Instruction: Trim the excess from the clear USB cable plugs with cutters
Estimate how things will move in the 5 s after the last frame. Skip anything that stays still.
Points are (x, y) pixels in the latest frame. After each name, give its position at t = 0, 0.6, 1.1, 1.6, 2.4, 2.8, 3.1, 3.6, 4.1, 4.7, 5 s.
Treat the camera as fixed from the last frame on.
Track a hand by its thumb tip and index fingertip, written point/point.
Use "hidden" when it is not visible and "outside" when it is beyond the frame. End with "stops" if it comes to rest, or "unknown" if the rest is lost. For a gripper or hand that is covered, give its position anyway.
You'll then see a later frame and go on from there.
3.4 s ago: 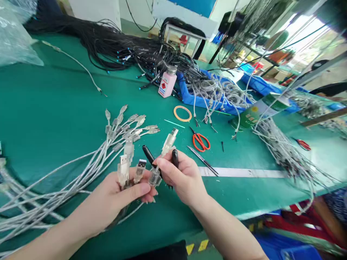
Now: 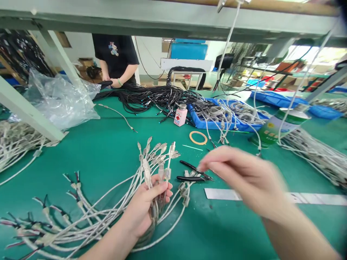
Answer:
black-handled cutters: (195, 174) (194, 154) (173, 184) (174, 181) (185, 176) (187, 174) (175, 182) (178, 176) (177, 176) (186, 176) (175, 185)
bunch of silver USB cables with clear plugs: (153, 188) (151, 190) (151, 193) (153, 193) (159, 192) (158, 192) stops
silver USB cable with clear plug: (170, 160) (171, 158) (178, 162) (184, 165) (185, 167) (187, 166) (182, 166) (183, 168) (179, 168) (184, 168) (179, 169)
left hand: (172, 182)/(166, 180) (172, 184)/(170, 185) (173, 188)/(168, 192) (175, 191)/(168, 198) (177, 190)/(176, 195) (176, 188)/(175, 196) (173, 185)/(171, 190) (177, 189)/(172, 201) (176, 189)/(176, 204) (177, 191)/(177, 195) (175, 188)/(173, 196)
right hand: (200, 168)/(195, 172) (192, 158)/(190, 157) (173, 189)/(166, 176) (177, 182)/(174, 181) (182, 171)/(179, 175) (182, 171)/(183, 179) (179, 181)/(172, 169) (181, 180)/(179, 189) (181, 175)/(178, 185) (183, 171)/(182, 179) (179, 185)/(170, 179)

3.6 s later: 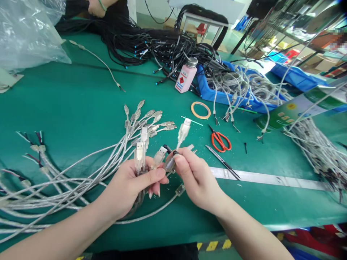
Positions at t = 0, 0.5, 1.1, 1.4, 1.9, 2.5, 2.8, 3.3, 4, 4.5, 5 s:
black-handled cutters: (171, 153) (171, 153) (182, 154) (165, 163) (182, 152) (185, 151) (186, 152) (213, 146) (197, 159) (216, 162) (203, 164)
bunch of silver USB cables with clear plugs: (141, 170) (142, 169) (142, 171) (139, 169) (143, 173) (147, 174) (147, 174) (145, 170) (150, 172) (149, 170) (170, 187)
silver USB cable with clear plug: (179, 143) (175, 143) (181, 144) (174, 144) (185, 141) (187, 142) (188, 143) (213, 141) (200, 148) hidden hidden
silver USB cable with clear plug: hidden hidden hidden hidden hidden hidden (162, 167) (161, 160) (167, 164) (163, 162) (169, 167)
left hand: (167, 168)/(160, 180) (167, 167)/(164, 184) (168, 170)/(167, 174) (166, 166)/(162, 174) (169, 175)/(171, 174) (171, 181)/(171, 178) (172, 184)/(170, 180) (168, 171)/(169, 174) (171, 173)/(166, 194) (168, 171)/(167, 176) (181, 201)/(175, 202)
right hand: (175, 158)/(170, 167) (177, 153)/(170, 163) (180, 148)/(176, 157) (171, 164)/(160, 154) (181, 145)/(175, 152) (183, 146)/(176, 153) (185, 147)/(175, 152) (200, 149)/(206, 162) (184, 160)/(195, 172) (207, 164)/(210, 166) (196, 168)/(198, 172)

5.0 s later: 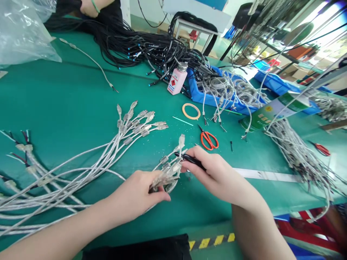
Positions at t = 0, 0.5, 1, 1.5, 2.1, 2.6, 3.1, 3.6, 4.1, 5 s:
black-handled cutters: (191, 160) (228, 135) (223, 142) (212, 162) (180, 146) (181, 144) (151, 158) (156, 155) (169, 150) (168, 148)
bunch of silver USB cables with clear plugs: (162, 182) (151, 175) (138, 166) (134, 164) (127, 163) (131, 167) (133, 169) (132, 170) (133, 170) (135, 172)
silver USB cable with clear plug: (161, 164) (167, 169) (151, 154) (150, 153) (167, 156) (167, 143) (166, 143) (167, 143) (171, 145) (171, 145)
left hand: (171, 194)/(166, 196) (164, 176)/(156, 189) (162, 168)/(155, 172) (154, 163)/(146, 177) (150, 159)/(150, 163) (158, 170)/(154, 170) (158, 170)/(153, 170) (158, 170)/(156, 172) (158, 165)/(161, 167) (158, 164)/(158, 173)
right hand: (184, 163)/(186, 167) (222, 131)/(222, 137) unknown

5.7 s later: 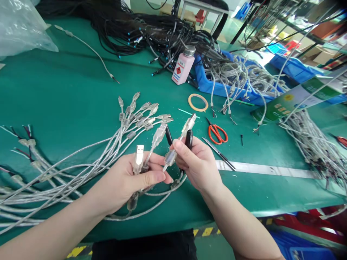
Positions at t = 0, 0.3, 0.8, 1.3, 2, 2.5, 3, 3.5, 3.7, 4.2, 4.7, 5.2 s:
black-handled cutters: (182, 143) (179, 146) (185, 130) (181, 137) stops
metal tweezers: hidden hidden hidden (211, 147) (214, 149) (173, 155) (165, 157) (164, 155) (163, 155) (162, 156) (169, 151) (163, 156)
bunch of silver USB cables with clear plugs: (138, 170) (138, 169) (136, 166) (135, 167) (130, 168) (125, 163) (124, 164) (124, 164) (124, 165) (125, 164) stops
silver USB cable with clear plug: (180, 139) (175, 135) (168, 135) (171, 132) (170, 128) (157, 121) (156, 121) (154, 121) (155, 120) (155, 122) stops
left hand: (168, 172)/(167, 166) (165, 165)/(163, 161) (159, 157)/(156, 156) (158, 159)/(156, 160) (157, 160)/(156, 159) (149, 151)/(151, 146) (150, 153)/(153, 148) (152, 153)/(152, 149) (151, 153)/(152, 147) (151, 152)/(155, 147) (154, 155)/(154, 152) (154, 154)/(152, 154)
right hand: (175, 140)/(177, 151) (178, 140)/(165, 143) (173, 137)/(171, 139) (213, 137)/(210, 141) (212, 143)/(221, 150) (177, 160)/(164, 145) (166, 160)/(158, 149) (166, 160)/(161, 145) (166, 158)/(161, 143) (166, 162)/(157, 143) (170, 156)/(163, 141) (167, 162)/(158, 144)

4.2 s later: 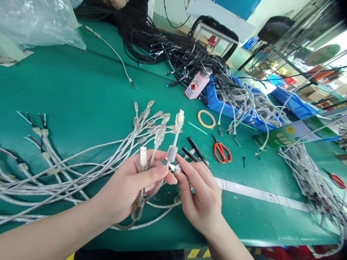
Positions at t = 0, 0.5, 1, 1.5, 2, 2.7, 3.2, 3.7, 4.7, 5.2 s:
metal tweezers: (177, 169) (185, 165) (178, 168) (177, 172) (188, 168) (177, 172) (177, 172) (186, 173) (179, 174) (178, 175)
silver USB cable with clear plug: (177, 135) (179, 137) (176, 136) (178, 136) (180, 139) (179, 138) (177, 137) (182, 139) stops
left hand: (171, 164)/(172, 159) (173, 167)/(171, 163) (173, 167)/(169, 166) (173, 167)/(170, 163) (174, 170)/(168, 165) (174, 170)/(172, 165) (174, 168)/(173, 163) (174, 173)/(169, 165) (175, 175)/(166, 168) (174, 172)/(166, 167)
right hand: (179, 175)/(175, 156) (184, 169)/(182, 154) (179, 174)/(176, 156) (180, 178)/(175, 160) (189, 171)/(186, 158) (176, 177)/(171, 170) (176, 179)/(171, 173) (184, 175)/(179, 169) (180, 180)/(175, 167) (181, 180)/(174, 168)

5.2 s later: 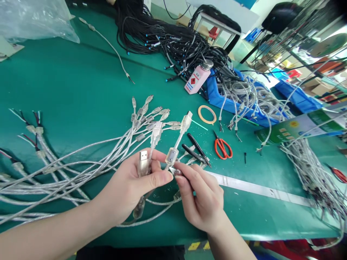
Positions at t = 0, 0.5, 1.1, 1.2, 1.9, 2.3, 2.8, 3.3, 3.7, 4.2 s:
metal tweezers: (177, 172) (181, 172) (177, 172) (177, 170) (204, 170) (222, 162) (212, 169) (211, 166) (225, 165) (236, 165)
bunch of silver USB cables with clear plugs: (144, 173) (145, 174) (145, 174) (145, 174) (161, 189) (150, 184) (153, 184) (155, 185) (149, 179) (146, 169)
silver USB cable with clear plug: hidden (155, 141) (154, 141) (154, 141) (191, 166) (194, 165) (193, 163) (197, 159) (195, 159) (187, 142)
left hand: (173, 169)/(164, 164) (173, 171)/(163, 166) (172, 170)/(163, 166) (173, 170)/(163, 166) (184, 185)/(186, 197) (180, 188)/(179, 174) (183, 188)/(183, 176) (182, 181)/(183, 182) (177, 181)/(176, 173) (167, 161)/(167, 162)
right hand: (180, 177)/(173, 165) (178, 174)/(175, 163) (178, 177)/(172, 165) (178, 174)/(173, 163) (192, 169)/(185, 171) (206, 160)/(197, 166) (196, 168)/(185, 173) (195, 167)/(192, 174) (201, 161)/(195, 167) (225, 154)/(221, 152)

